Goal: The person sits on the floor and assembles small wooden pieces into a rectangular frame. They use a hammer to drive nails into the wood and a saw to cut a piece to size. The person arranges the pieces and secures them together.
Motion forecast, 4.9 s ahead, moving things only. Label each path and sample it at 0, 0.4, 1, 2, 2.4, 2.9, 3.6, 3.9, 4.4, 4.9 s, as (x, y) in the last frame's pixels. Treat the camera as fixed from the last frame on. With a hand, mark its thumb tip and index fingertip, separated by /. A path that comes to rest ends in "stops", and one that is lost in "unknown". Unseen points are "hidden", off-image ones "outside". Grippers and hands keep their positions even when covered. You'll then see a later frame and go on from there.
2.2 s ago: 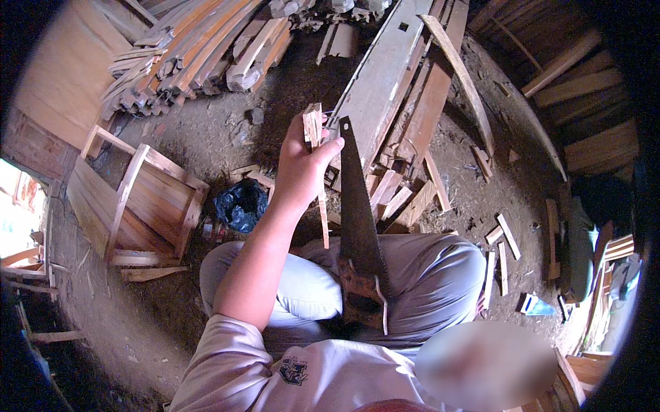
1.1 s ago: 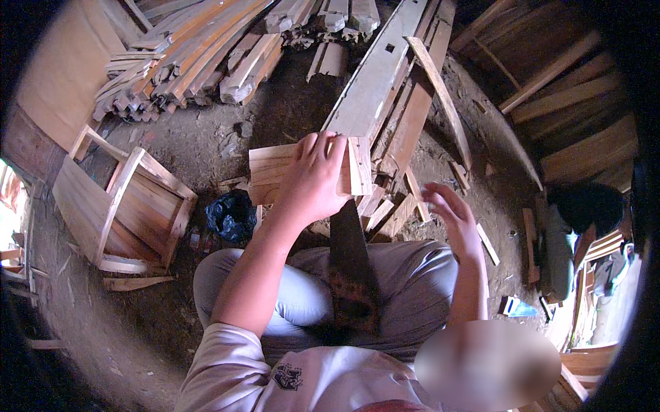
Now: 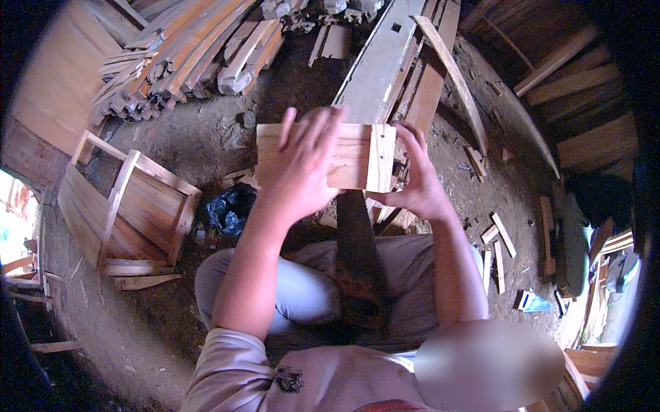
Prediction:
small wooden board with nailed cross strip: (330, 157) (345, 126) (328, 124) (330, 119) (343, 137) (355, 141) (348, 155) (347, 149) (348, 146) (301, 153)
green-handled claw hammer: hidden hidden hidden hidden hidden hidden hidden (478, 250) (464, 274) (469, 287)
left hand: (336, 178)/(336, 105) (304, 145)/(256, 85) (286, 116)/(285, 110) (267, 109)/(274, 101) (278, 119)/(296, 123) (291, 124)/(289, 145) (337, 178)/(343, 125) (332, 177)/(329, 124) (337, 174)/(327, 123) (298, 151)/(305, 138)
right hand: (373, 197)/(392, 126) (386, 180)/(416, 115) (429, 136)/(391, 156) (377, 164)/(389, 127) (383, 167)/(406, 111) (398, 134)/(396, 155) (407, 149)/(411, 159) (472, 258)/(479, 256) (457, 304)/(467, 301) (465, 297)/(474, 293)

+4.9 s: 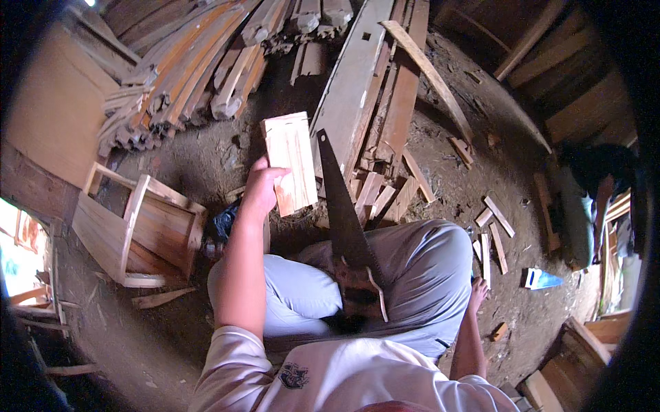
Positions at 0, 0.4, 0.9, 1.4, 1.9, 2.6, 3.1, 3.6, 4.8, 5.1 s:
small wooden board with nailed cross strip: (291, 164) (289, 173) (302, 168) (311, 173) (310, 174) (323, 170) stops
green-handled claw hammer: (473, 274) (484, 232) (366, 128) (376, 134) (396, 151) (351, 149) (351, 158) (366, 152) (349, 158) (341, 160)
hand saw with wooden handle: (346, 229) (346, 229) (347, 222) (354, 218) (368, 231) (345, 233) stops
left hand: (288, 162)/(293, 150) (293, 162)/(292, 158) (301, 159)/(299, 153) (307, 161)/(299, 155) (306, 165)/(292, 180) (319, 164)/(296, 170) stops
right hand: (471, 284)/(479, 279) (485, 247)/(492, 254) (347, 169)/(370, 174) (358, 174)/(368, 177) (376, 178)/(387, 181) (366, 182)/(374, 185) (361, 191)/(367, 198) (363, 191)/(364, 202) (356, 191)/(364, 195) (354, 194)/(362, 195)

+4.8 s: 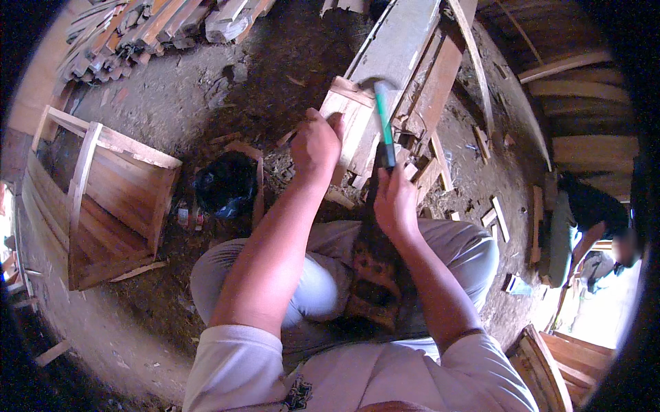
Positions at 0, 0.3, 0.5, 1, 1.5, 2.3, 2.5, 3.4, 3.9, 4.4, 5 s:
small wooden board with nailed cross strip: (345, 126) (347, 125) (344, 125) (334, 131) (325, 116) (332, 108) (335, 108) (356, 105) stops
green-handled claw hammer: (386, 126) (376, 126) (396, 118) (394, 120) (377, 112) (378, 110) (380, 112) (404, 100) (413, 103) (400, 105) (405, 103)
left hand: (341, 118)/(314, 122) (341, 119)/(315, 121) (339, 119)/(313, 121) (312, 165)/(304, 156) (309, 150)/(306, 147) (312, 137)/(293, 120) (321, 128)/(300, 96) (360, 145)/(328, 101) stops
right hand: (388, 169)/(395, 175) (384, 171)/(392, 174) (386, 171)/(394, 173) (390, 164)/(396, 172) (375, 155)/(376, 159) (369, 146)/(370, 157) (371, 149)/(373, 158) (395, 149)/(401, 157) stops

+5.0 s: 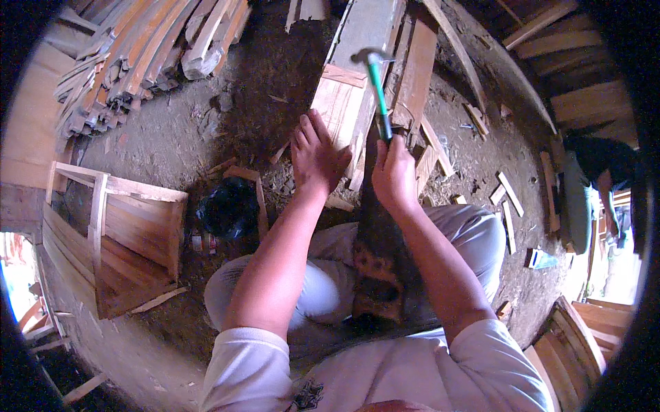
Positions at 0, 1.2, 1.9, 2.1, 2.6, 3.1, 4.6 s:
green-handled claw hammer: (379, 98) (371, 107) (359, 58) (343, 45) (350, 58) (365, 58) (321, 35)
left hand: (347, 145)/(308, 110) (320, 138)/(310, 109) (351, 139)/(316, 107) stops
right hand: (381, 141)/(389, 147) (377, 147)/(387, 151) (392, 72)/(400, 72) (379, 58)/(388, 54) (388, 63)/(396, 55) (402, 74)/(407, 75) (371, 47)/(379, 39)

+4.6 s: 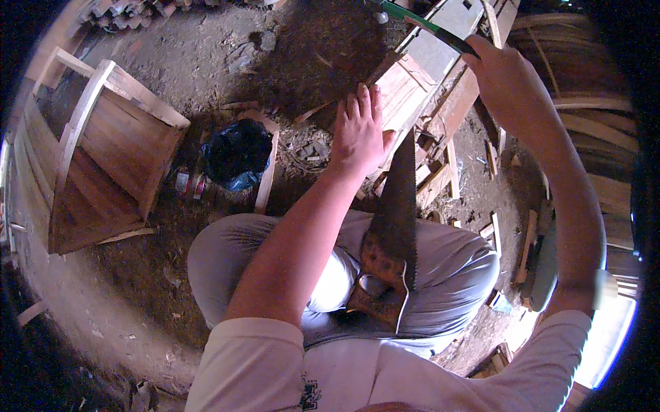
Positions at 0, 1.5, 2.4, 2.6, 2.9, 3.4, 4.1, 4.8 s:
green-handled claw hammer: (425, 25) (437, 39) (448, 76) (473, 54) (477, 61) (457, 92) (450, 99) (471, 92)
right hand: (467, 62)/(473, 58) (473, 72)/(477, 65) (479, 117)/(483, 110) (487, 114)/(490, 110) (489, 116)/(493, 114) (468, 141)/(475, 136) (462, 143)/(470, 134) (471, 140)/(478, 133)

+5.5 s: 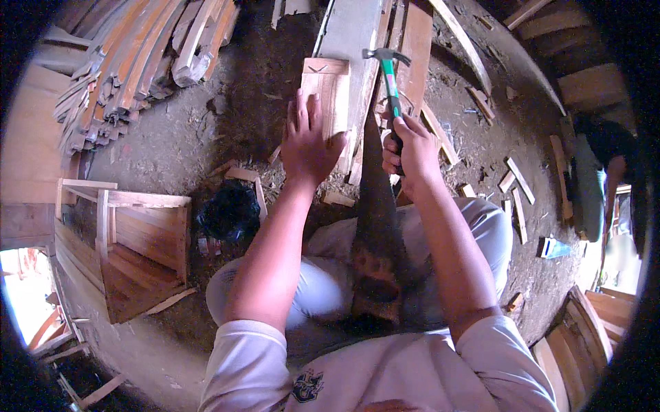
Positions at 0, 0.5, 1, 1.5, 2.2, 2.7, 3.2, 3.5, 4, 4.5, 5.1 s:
green-handled claw hammer: (392, 91) (380, 92) (398, 80) (394, 83) (389, 80) (406, 73) (374, 86) (353, 94) (370, 75) (352, 87) (343, 94)
right hand: (399, 116)/(387, 116) (390, 122)/(385, 124) (380, 126)/(386, 122) (386, 125)/(391, 123) (378, 128)/(387, 120) (387, 121)/(400, 112) (380, 132)/(390, 117) (374, 137)/(381, 120) (377, 130)/(388, 119) (371, 127)/(381, 122) (367, 130)/(377, 123)

